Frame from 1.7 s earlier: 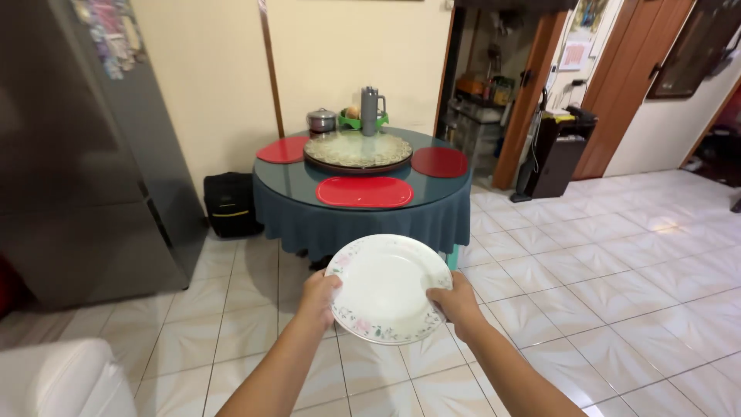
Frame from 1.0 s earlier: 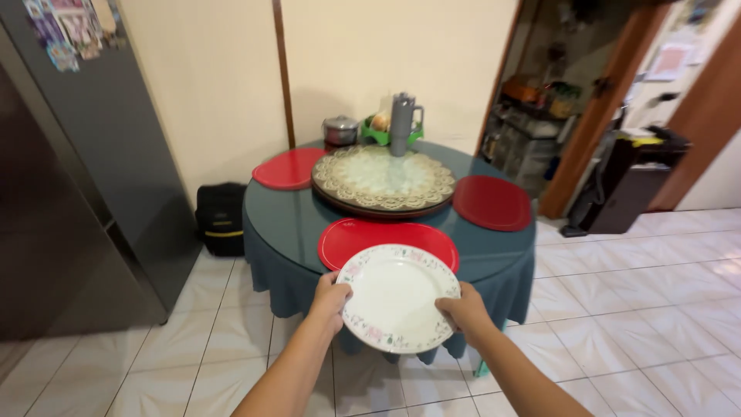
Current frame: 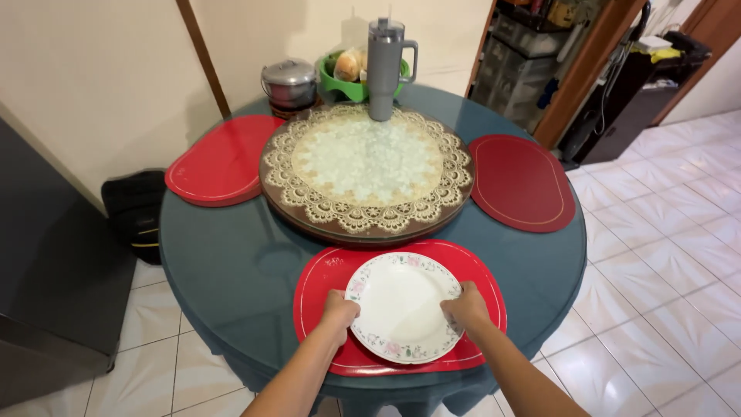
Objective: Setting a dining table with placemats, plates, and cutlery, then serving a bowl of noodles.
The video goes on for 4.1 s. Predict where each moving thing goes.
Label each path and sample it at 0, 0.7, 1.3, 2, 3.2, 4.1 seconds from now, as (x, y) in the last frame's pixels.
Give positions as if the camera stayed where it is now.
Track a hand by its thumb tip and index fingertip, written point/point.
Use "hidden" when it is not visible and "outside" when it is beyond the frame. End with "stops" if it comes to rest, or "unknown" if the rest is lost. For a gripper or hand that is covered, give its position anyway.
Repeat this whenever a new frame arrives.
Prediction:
white plate with floral rim: (404, 307) (407, 309) (528, 283) (547, 216) (519, 178) (512, 175)
left hand: (356, 313)/(355, 297) (352, 305)/(350, 296) (469, 282)/(472, 278) (489, 216)/(492, 210) (488, 207)/(485, 207) (491, 201)/(488, 203)
right hand: (443, 306)/(456, 289) (446, 308)/(462, 292) (562, 278)/(569, 261) (587, 215)/(581, 199) (522, 166)/(516, 154) (499, 171)/(494, 152)

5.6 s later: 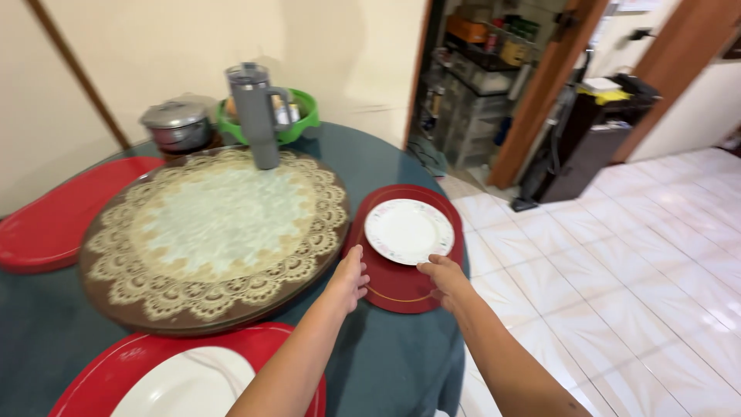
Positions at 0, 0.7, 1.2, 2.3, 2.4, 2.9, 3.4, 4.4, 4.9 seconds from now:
left hand: (359, 246)/(360, 253) (518, 283)/(506, 287) outside/(737, 382) outside outside unknown
right hand: (419, 265)/(430, 258) (581, 331)/(592, 324) outside unknown

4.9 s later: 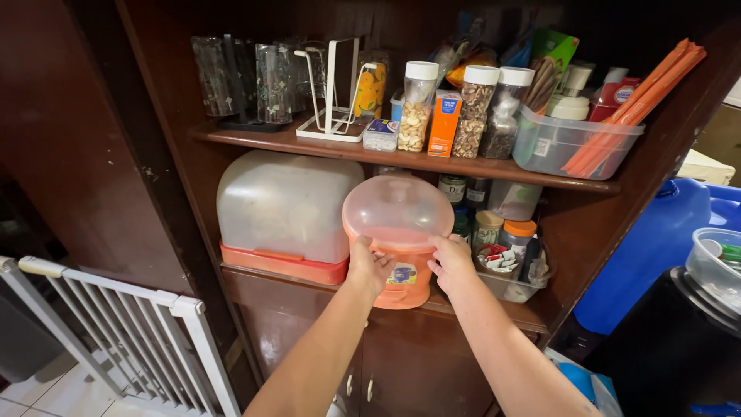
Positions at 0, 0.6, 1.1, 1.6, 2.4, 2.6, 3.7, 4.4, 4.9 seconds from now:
translucent domed container lid: (398, 210) (398, 208) (403, 182) (399, 182) (399, 182) (400, 184) (403, 175) (402, 181) (399, 188)
pair of metal spoons: hidden hidden hidden hidden hidden hidden (400, 218) (405, 219) (413, 228)
left hand: (368, 238)/(379, 248) (365, 249)/(375, 254) (369, 255)/(378, 256) (371, 256)/(362, 261) (398, 221)/(402, 210) (397, 225)/(402, 211) (402, 211)/(412, 213) (407, 211)/(411, 207) (416, 213)/(423, 202)
right hand: (431, 237)/(436, 235) (447, 230)/(446, 224) (454, 199)/(467, 193) (451, 197)/(462, 185) (426, 252)/(424, 238) (427, 236)/(428, 233) (432, 223)/(431, 213) (436, 208)/(440, 201) (438, 205)/(439, 199)

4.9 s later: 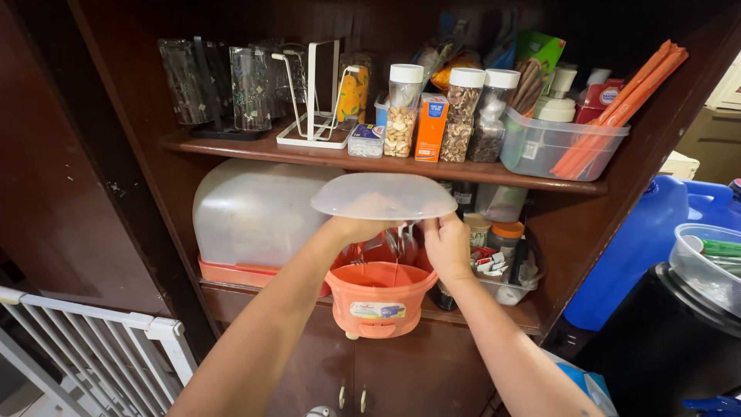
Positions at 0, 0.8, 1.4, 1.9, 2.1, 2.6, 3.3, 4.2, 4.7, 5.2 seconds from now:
pair of metal spoons: (401, 236) (399, 245) (370, 237) (364, 233) (357, 245) (356, 252) (316, 266) (334, 255) (327, 253) (357, 241)
left hand: (403, 221)/(410, 209) (391, 234)/(394, 220) (357, 245)/(371, 228) (346, 233)/(352, 222) (339, 230)/(346, 224) (342, 242)/(345, 237) (311, 231)/(306, 234) (390, 250)/(370, 214) (366, 237)/(363, 224) (354, 265)/(366, 228)
right hand: (425, 212)/(426, 205) (432, 225)/(432, 221) (429, 220)/(431, 222) (427, 227)/(425, 220) (422, 226)/(421, 218) (413, 222)/(412, 205) (417, 227)/(420, 207) (422, 232)/(414, 211) stops

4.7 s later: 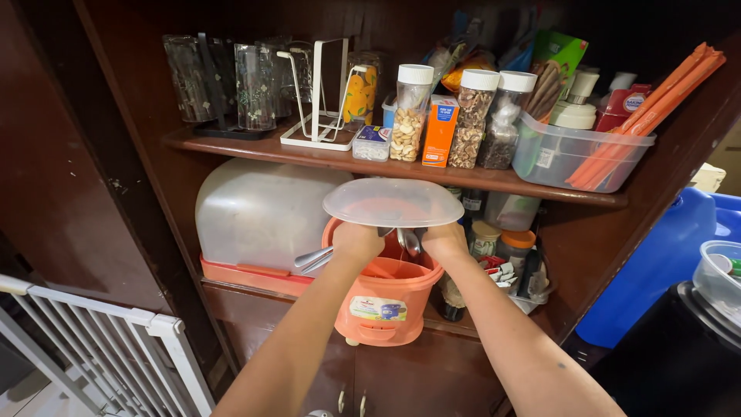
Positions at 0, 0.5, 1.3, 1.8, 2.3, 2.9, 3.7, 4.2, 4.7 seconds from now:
orange cutlery container: (382, 294) (382, 294) (382, 294) (382, 294) (382, 294) (382, 294) (387, 276) (389, 267) (389, 267)
translucent domed container lid: (393, 203) (396, 204) (397, 200) (399, 199) (398, 200) (390, 214) (390, 220) (402, 214) (402, 214)
pair of metal spoons: (336, 251) (366, 240) (347, 234) (316, 238) (297, 246) (339, 289) (346, 275) (360, 287) (430, 339)
pair of metal forks: (386, 234) (375, 238) (357, 233) (332, 236) (320, 257) (365, 304) (372, 289) (377, 304) (448, 353)
left hand: (374, 236)/(373, 223) (362, 264)/(375, 228) (352, 239)/(355, 233) (342, 237)/(348, 233) (304, 214)/(316, 214) (345, 269)/(353, 269) (352, 252)/(360, 254) (366, 264)/(371, 267) (442, 310)/(449, 311)
right hand: (431, 233)/(429, 218) (433, 232)/(427, 213) (433, 231)/(429, 212) (432, 229)/(429, 210) (430, 226)/(426, 208) (428, 214)/(425, 210) (429, 220)/(433, 215) (449, 221)/(454, 222) (456, 333)/(442, 349)

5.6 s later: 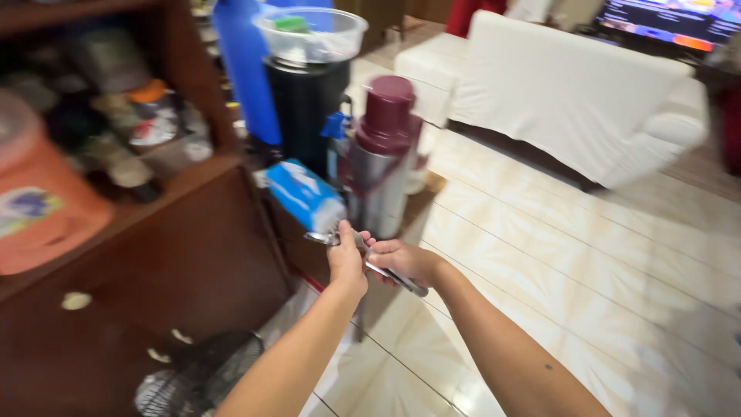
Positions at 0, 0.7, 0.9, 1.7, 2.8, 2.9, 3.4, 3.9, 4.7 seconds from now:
pair of metal spoons: (353, 250) (590, 323) (619, 312) outside outside outside outside outside outside
pair of metal forks: (380, 262) (621, 334) (672, 340) outside outside outside outside outside outside
left hand: (342, 223)/(360, 230) (594, 309)/(599, 316) (628, 306)/(632, 307) outside outside outside outside outside outside
right hand: (368, 258)/(369, 269) (625, 330)/(610, 334) (664, 331)/(651, 336) outside outside outside outside outside outside

